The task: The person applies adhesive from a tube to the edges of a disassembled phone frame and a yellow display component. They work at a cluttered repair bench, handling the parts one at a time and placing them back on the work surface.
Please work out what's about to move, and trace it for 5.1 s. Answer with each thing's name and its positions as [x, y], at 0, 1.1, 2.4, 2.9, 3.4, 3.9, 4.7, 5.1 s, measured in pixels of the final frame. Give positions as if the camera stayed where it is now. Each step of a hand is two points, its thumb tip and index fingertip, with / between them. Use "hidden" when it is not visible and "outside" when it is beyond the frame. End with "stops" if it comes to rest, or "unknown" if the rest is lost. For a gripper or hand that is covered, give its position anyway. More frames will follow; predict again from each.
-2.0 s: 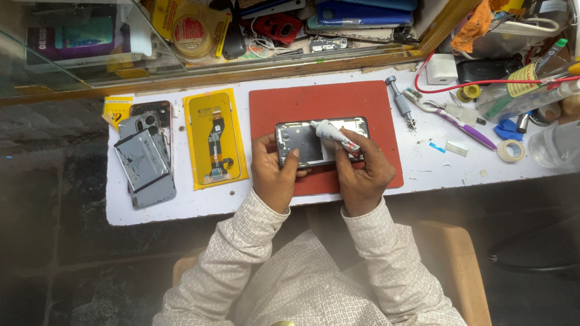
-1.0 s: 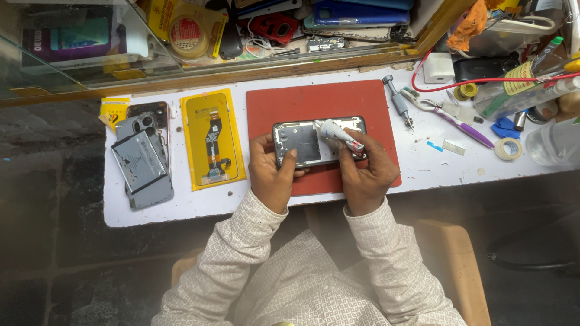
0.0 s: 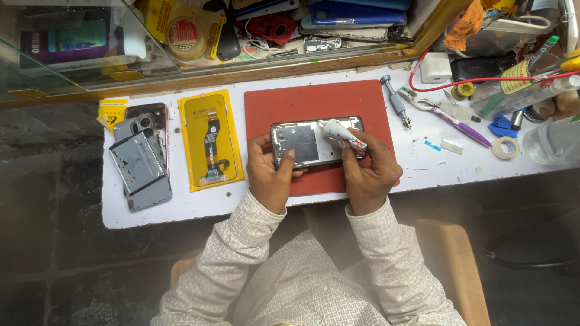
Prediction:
white adhesive tube: [343, 135] [349, 135] [355, 133] [357, 131] [360, 130] [363, 129] [366, 129] [368, 128]
right hand: [345, 142]/[353, 129] [350, 141]/[359, 129] [356, 138]/[366, 127] [359, 137]/[368, 126] [361, 135]/[370, 124] [364, 134]/[373, 123] [367, 134]/[376, 125] [369, 132]/[378, 125]

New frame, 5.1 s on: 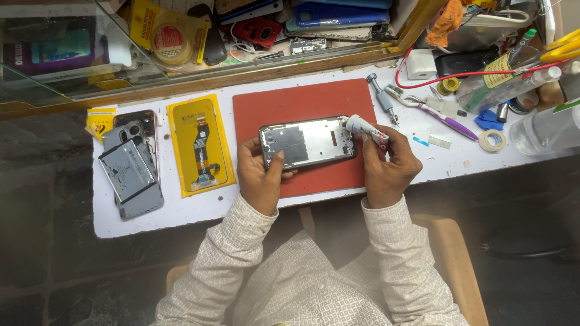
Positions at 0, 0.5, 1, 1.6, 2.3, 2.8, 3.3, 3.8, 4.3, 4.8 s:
disassembled phone frame: [307, 143] [305, 140] [304, 138] [305, 138] [303, 137] [305, 137] [322, 133] [315, 143] [312, 167] [309, 162]
white adhesive tube: [366, 129] [367, 127] [368, 125] [369, 124] [369, 128] [373, 135] [354, 146] [344, 130] [334, 143] [317, 125]
left hand: [280, 152]/[266, 141] [278, 150]/[263, 139] [278, 149]/[263, 138] [277, 148]/[262, 136] [275, 146]/[260, 134] [278, 145]/[263, 134] [302, 161]/[281, 141] [274, 147]/[291, 145] [303, 150]/[297, 129] [304, 146]/[297, 121]
right hand: [367, 134]/[376, 126] [369, 131]/[378, 125] [368, 130]/[378, 122] [369, 129]/[380, 122] [370, 130]/[379, 124] [374, 140]/[385, 135] [360, 155]/[368, 140] [353, 136]/[354, 119] [345, 145]/[343, 133] [321, 133]/[329, 119]

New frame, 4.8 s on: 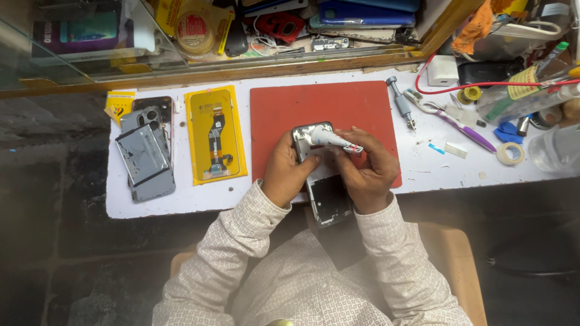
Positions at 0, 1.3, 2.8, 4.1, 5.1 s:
white adhesive tube: [333, 139] [328, 132] [333, 130] [328, 129] [333, 128]
right hand: [337, 148]/[347, 135] [331, 140]/[338, 129] [338, 135]/[343, 123] [333, 138]/[338, 125] [336, 134]/[342, 122]

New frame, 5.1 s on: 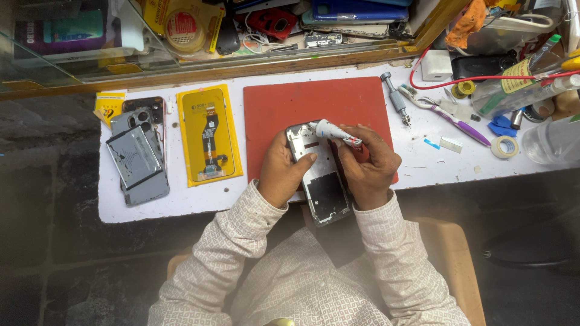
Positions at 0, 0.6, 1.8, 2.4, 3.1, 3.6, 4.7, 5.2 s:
disassembled phone frame: hidden [317, 173] [322, 170] [321, 169] [320, 170] [323, 166] [360, 114] [361, 77]
white adhesive tube: [336, 133] [341, 133] [346, 130] [354, 129] [351, 129] [356, 128] [421, 90] [418, 92]
right hand: [340, 140]/[346, 127] [344, 140]/[351, 126] [350, 136]/[356, 125] [356, 134]/[365, 124] [353, 135]/[362, 124] [359, 133]/[366, 123] [416, 94]/[413, 88] unknown

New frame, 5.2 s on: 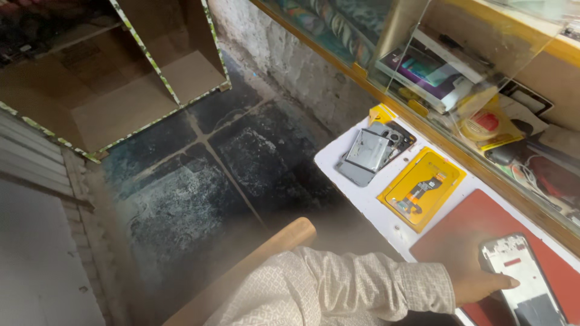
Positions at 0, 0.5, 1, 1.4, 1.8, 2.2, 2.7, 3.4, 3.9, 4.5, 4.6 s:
disassembled phone frame: [526, 288] [524, 305] [492, 302] [479, 299] [477, 298] [477, 298] [476, 297] stops
white adhesive tube: outside outside outside [492, 298] [476, 282] [475, 280] [478, 283] [480, 287] [483, 291] [486, 294] [487, 295]
left hand: [515, 284]/[501, 251] [497, 286]/[501, 253] [467, 282]/[469, 262] [453, 276]/[460, 266] [449, 273]/[457, 266] [446, 272]/[456, 266] [446, 271]/[452, 266] stops

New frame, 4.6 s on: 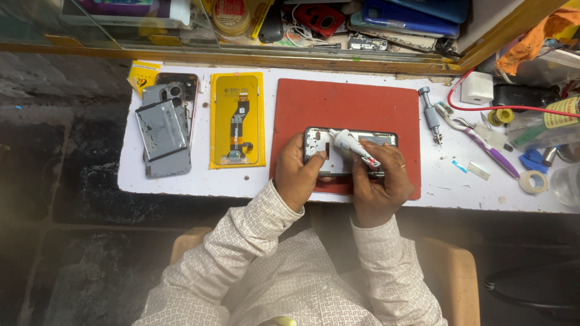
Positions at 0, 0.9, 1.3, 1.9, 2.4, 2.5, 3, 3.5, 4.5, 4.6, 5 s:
white adhesive tube: [355, 148] [341, 147] [340, 146] [360, 148] [366, 151] [363, 149] [364, 150] [367, 150] [373, 152] stops
right hand: [358, 154]/[366, 146] [347, 158]/[353, 146] [346, 156]/[351, 145] [362, 156]/[372, 147] [368, 158]/[378, 150] [365, 158]/[374, 149] [366, 157]/[376, 148] [368, 157]/[378, 150] [374, 158]/[384, 150] stops

